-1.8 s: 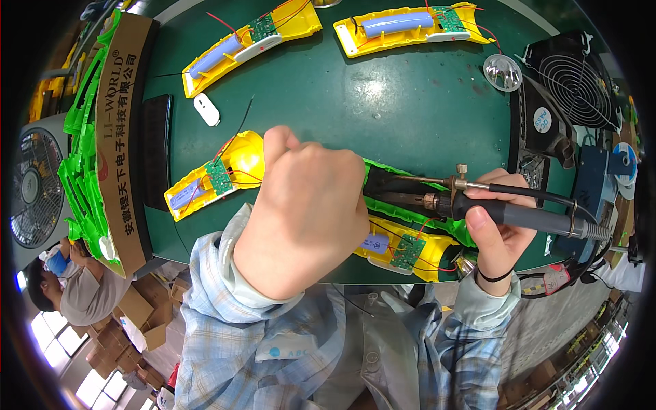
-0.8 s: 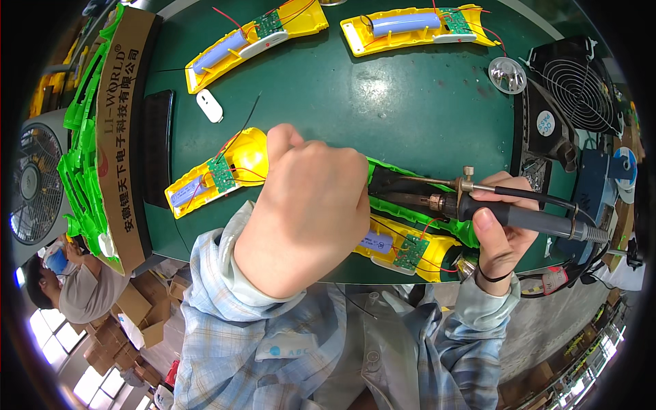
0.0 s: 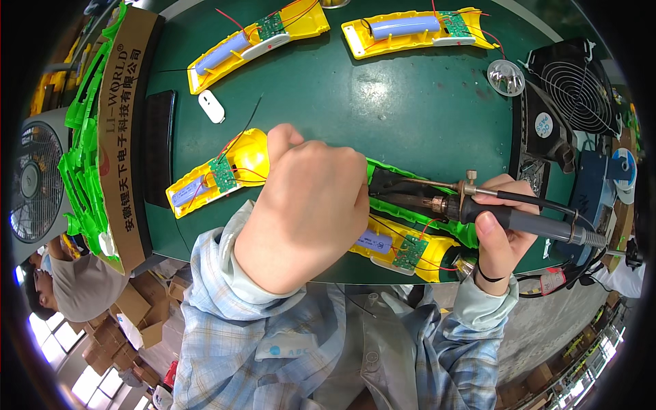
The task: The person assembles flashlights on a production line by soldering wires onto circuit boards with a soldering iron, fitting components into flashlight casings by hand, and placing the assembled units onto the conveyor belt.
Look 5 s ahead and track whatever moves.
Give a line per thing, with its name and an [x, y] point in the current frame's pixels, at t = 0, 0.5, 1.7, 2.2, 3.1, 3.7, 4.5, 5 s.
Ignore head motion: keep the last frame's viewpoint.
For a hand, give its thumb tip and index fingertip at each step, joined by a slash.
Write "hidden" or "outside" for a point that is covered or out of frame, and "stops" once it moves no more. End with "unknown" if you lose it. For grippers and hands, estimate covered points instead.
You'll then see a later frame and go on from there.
soldering iron: [519, 228] [539, 236] [509, 357] [498, 344] [495, 339] [495, 341] [490, 339] [490, 334]
left hand: [346, 184]/[344, 191] [349, 184]/[343, 189] [308, 156]/[315, 162] [248, 175]/[250, 174] [248, 169]/[248, 162] [244, 167]/[246, 161] [252, 173]/[254, 173] [250, 177]/[254, 180]

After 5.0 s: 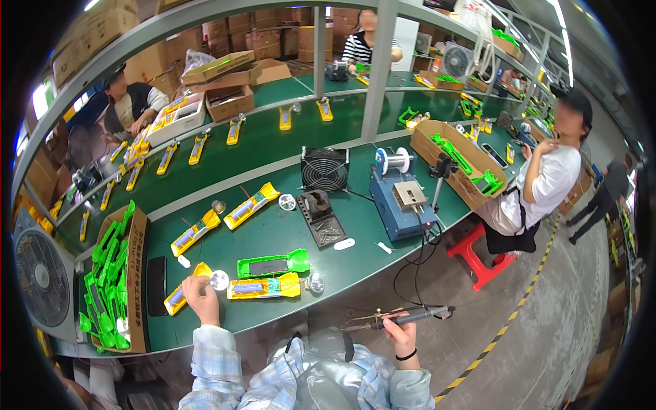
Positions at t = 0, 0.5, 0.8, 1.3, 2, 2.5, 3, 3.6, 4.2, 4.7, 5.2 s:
left hand: [205, 286]/[206, 284] [201, 285]/[202, 284] [204, 285]/[205, 284] [204, 285]/[205, 283] [202, 285]/[204, 283] [204, 286]/[205, 284] [205, 288]/[206, 288] [206, 285]/[207, 285] [208, 284]/[209, 283] [211, 303]/[206, 284] unknown
right hand: [384, 322]/[385, 320] [387, 316]/[388, 313] [390, 310]/[391, 308] [391, 312]/[392, 309] [389, 311]/[389, 308] [389, 310]/[389, 308] [382, 313]/[383, 310] [382, 313]/[384, 310] [382, 317]/[385, 316] [387, 316]/[386, 311] [379, 308]/[378, 306]

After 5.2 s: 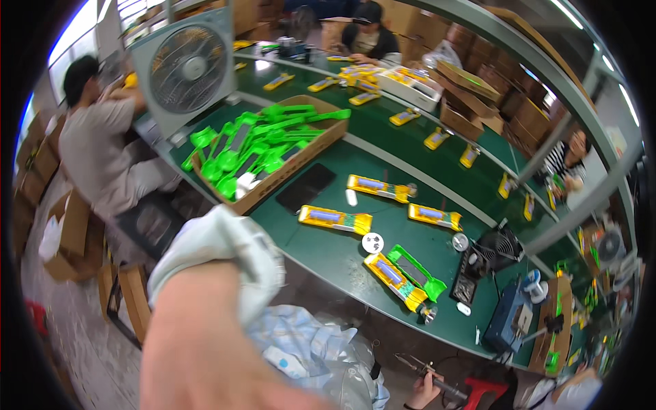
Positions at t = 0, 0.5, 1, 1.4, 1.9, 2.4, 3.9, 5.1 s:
yellow flashlight casing with battery: [396, 281] [396, 281] [396, 281] [396, 281] [397, 288] [398, 286] [448, 154] [457, 188]
green flashlight casing with solar panel: [415, 272] [415, 272] [415, 272] [415, 272] [417, 280] [417, 276] [461, 154] [455, 175]
right hand: [430, 370]/[430, 367] [424, 378]/[424, 378] [429, 384]/[428, 385] [429, 382]/[430, 381] [427, 384]/[427, 383] [428, 382]/[429, 382] [430, 375]/[428, 376] [428, 373]/[425, 372]

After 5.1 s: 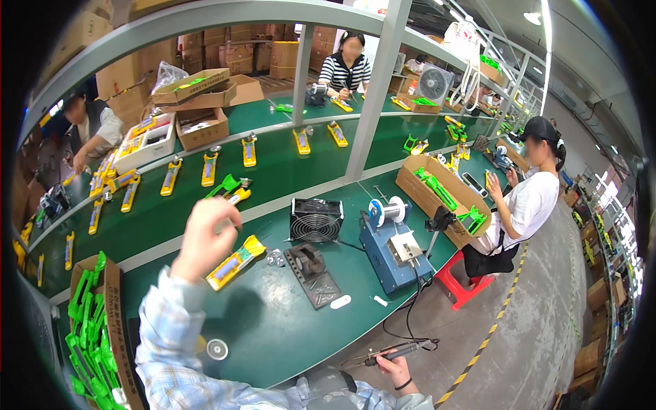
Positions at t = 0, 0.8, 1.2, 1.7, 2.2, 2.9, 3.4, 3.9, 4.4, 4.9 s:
soldering iron: [392, 355] [417, 360] [348, 304] [330, 310] [322, 313] [331, 309] [330, 316] [328, 322] [322, 323] [324, 325]
left hand: [230, 228]/[233, 223] [257, 348]/[257, 347] [246, 338]/[247, 338] [253, 347]/[262, 346] [245, 398]/[249, 384] outside outside [237, 280]/[224, 248] [231, 302]/[219, 261] [272, 273]/[277, 237]
right hand: [378, 358]/[376, 357] [415, 356]/[407, 348] [339, 300]/[343, 294] [319, 311]/[323, 302] [310, 312]/[312, 306] [315, 306]/[315, 303] [317, 313]/[319, 309] [311, 320]/[315, 315] [307, 322]/[310, 317] [303, 322]/[306, 318]

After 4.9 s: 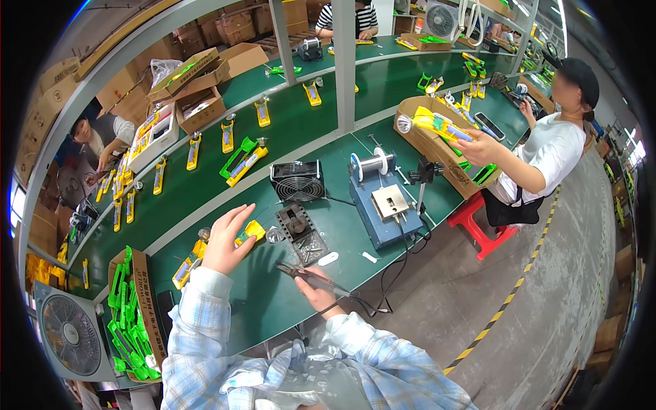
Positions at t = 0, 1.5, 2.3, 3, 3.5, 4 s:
soldering iron: [318, 282] [318, 280] [336, 278] [340, 279] [348, 283] [340, 284]
yellow flashlight casing with battery: [443, 127] [280, 127] [183, 296] [253, 298] [250, 294] [255, 300]
left hand: [252, 239]/[252, 206] [272, 144]/[271, 114] [182, 282]/[189, 267] [241, 283]/[255, 279] [247, 291]/[237, 273] [255, 319]/[246, 301]
right hand: [297, 279]/[302, 275] [301, 280]/[304, 274] [325, 273]/[327, 265] [336, 276]/[336, 269] [346, 281]/[347, 274] [337, 279]/[338, 274]

